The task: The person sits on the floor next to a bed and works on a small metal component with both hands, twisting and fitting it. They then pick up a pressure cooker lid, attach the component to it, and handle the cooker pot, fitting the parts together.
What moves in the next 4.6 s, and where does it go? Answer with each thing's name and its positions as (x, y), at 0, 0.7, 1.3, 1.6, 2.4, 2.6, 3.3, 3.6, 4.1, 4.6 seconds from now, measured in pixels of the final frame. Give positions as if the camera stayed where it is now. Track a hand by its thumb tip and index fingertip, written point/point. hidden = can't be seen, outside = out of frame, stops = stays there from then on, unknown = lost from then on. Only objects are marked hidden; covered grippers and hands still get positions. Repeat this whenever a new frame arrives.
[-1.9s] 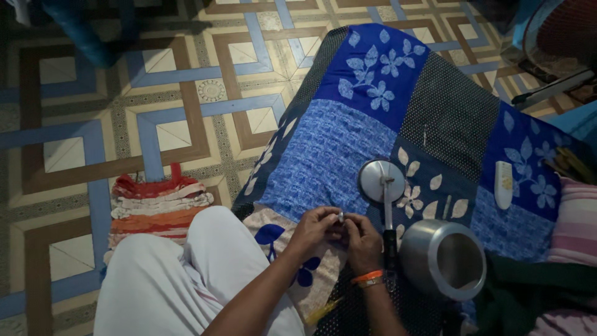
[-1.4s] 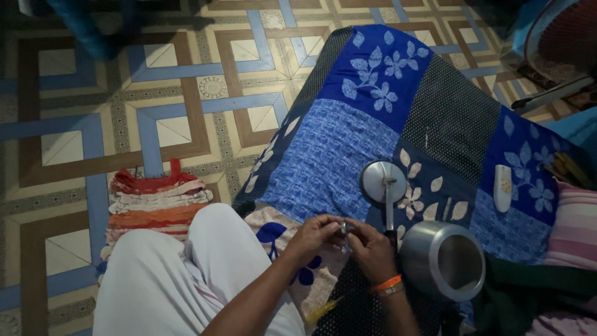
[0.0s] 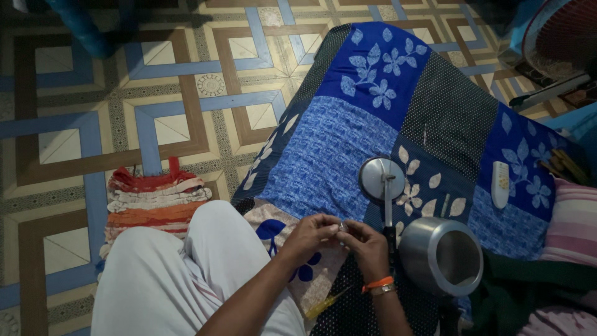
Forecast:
right hand: (340, 235)/(344, 222) (348, 231)/(342, 225) (342, 237)/(344, 222) (341, 235)/(343, 222) (357, 231)/(357, 219) (359, 230)/(357, 220) (352, 232)/(352, 223) (351, 232)/(351, 224) (352, 233)/(352, 225) (357, 232)/(356, 225)

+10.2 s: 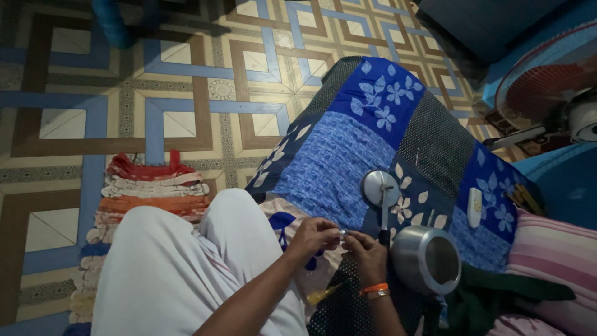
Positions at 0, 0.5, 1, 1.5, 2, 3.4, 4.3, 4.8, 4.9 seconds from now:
right hand: (350, 237)/(347, 232) (349, 242)/(348, 237) (349, 243)/(349, 237) (350, 243)/(349, 239) (352, 239)/(349, 240) (347, 241)/(343, 242) (367, 237)/(347, 250) (378, 243)/(349, 258) (379, 245)/(350, 255)

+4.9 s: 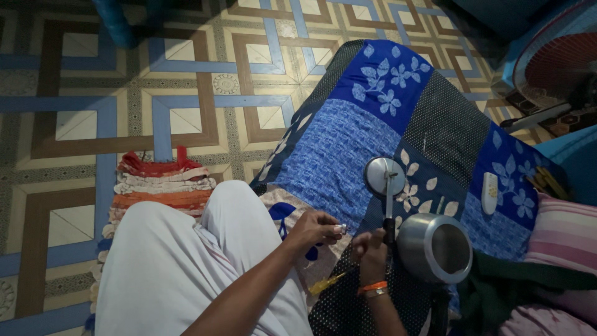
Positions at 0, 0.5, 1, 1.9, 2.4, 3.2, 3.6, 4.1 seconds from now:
right hand: (383, 230)/(355, 242) (383, 230)/(355, 248) (391, 230)/(361, 251) (351, 231)/(345, 240) (342, 235)/(343, 221) (347, 235)/(346, 226) (349, 233)/(351, 231) (347, 237)/(346, 234)

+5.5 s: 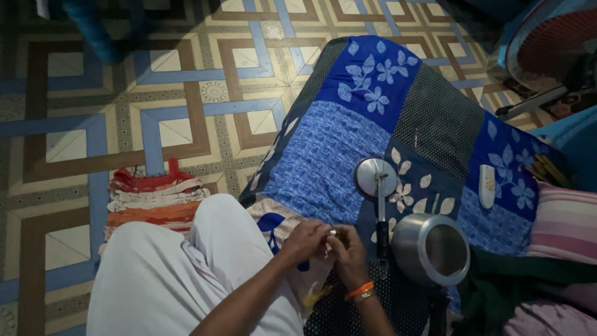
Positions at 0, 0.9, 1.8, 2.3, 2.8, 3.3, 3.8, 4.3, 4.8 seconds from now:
small metal pressure cooker weight valve: (332, 233) (334, 235) (334, 234) (329, 233) (380, 186) (382, 179) (379, 182) (385, 181) (368, 182)
pressure cooker lid with long handle: (377, 178) (377, 178) (377, 178) (377, 178) (377, 178) (377, 178) (373, 177) (377, 172) (358, 180)
left hand: (328, 228)/(327, 238) (331, 234)/(332, 231) (329, 233)/(332, 232) (327, 231)/(329, 231) (331, 233)/(331, 229) (333, 237)/(332, 234) (333, 235)/(332, 233) (358, 250)/(353, 232) (341, 237)/(333, 237)
right hand: (333, 238)/(333, 231) (343, 234)/(340, 233) (342, 234)/(342, 233) (337, 232)/(337, 228) (376, 195)/(383, 183) (381, 181)/(389, 169) (372, 188)/(387, 175) (367, 194)/(374, 191) (345, 199)/(376, 182)

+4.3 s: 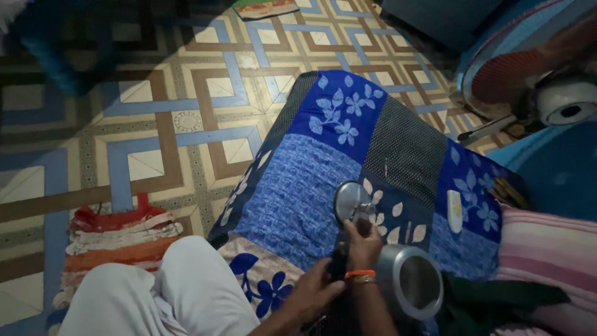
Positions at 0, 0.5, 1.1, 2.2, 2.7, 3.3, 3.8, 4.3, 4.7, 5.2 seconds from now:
small metal pressure cooker weight valve: (364, 209) (347, 213) (339, 209) (335, 217) (334, 207) (381, 225) (391, 232) (386, 226) (382, 228) (363, 236)
pressure cooker lid with long handle: (354, 205) (334, 215) (333, 215) (335, 222) (338, 215) (392, 240) (395, 244) (391, 239) (389, 244) (367, 246)
steel pressure cooker pot: (409, 281) (409, 281) (409, 281) (388, 262) (395, 262) (380, 248) (380, 240) (378, 239) (375, 244) (359, 244)
left hand: (339, 285)/(333, 264) (321, 272)/(312, 271) (311, 268)/(302, 270) (314, 266)/(307, 256) (312, 257)/(305, 251) (342, 283)/(339, 275) (335, 260)/(332, 252) (331, 247)/(329, 240) (344, 282)/(336, 270) (330, 292)/(322, 277)
right hand: (347, 223)/(353, 220) (323, 232)/(354, 212) (324, 244)/(324, 248) (416, 284)/(394, 281) (389, 298)/(362, 288) (360, 275)/(339, 278) (387, 278)/(360, 280) (398, 271)/(377, 282) (362, 279)/(340, 283) (337, 272)/(325, 265)

